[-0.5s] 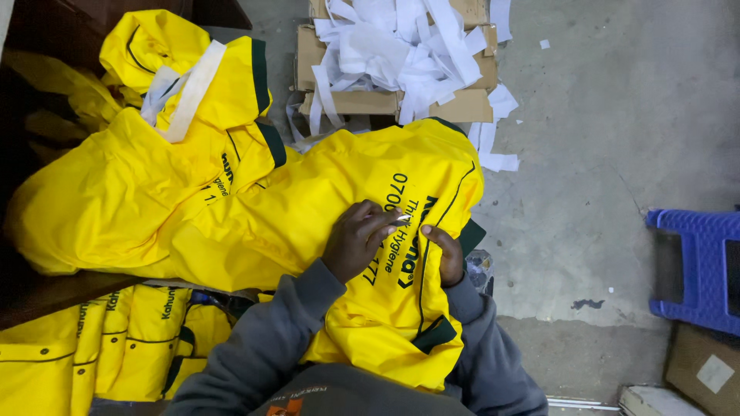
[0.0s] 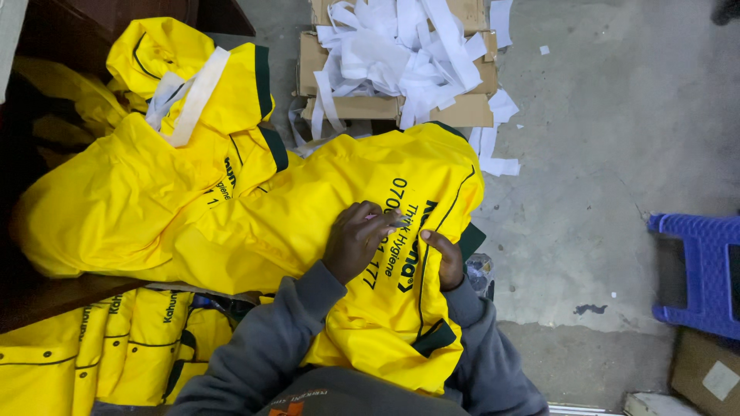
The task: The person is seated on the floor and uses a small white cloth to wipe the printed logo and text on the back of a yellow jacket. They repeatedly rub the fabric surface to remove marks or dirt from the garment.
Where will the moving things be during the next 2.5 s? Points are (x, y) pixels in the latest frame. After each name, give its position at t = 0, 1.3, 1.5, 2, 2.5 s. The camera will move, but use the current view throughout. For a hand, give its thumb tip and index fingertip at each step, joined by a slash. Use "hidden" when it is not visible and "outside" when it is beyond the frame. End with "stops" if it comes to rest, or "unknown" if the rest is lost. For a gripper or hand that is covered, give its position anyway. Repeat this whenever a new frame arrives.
right hand: (423, 243)/(430, 206) (432, 231)/(437, 236) (433, 232)/(430, 223) (432, 238)/(429, 218) (438, 230)/(433, 217)

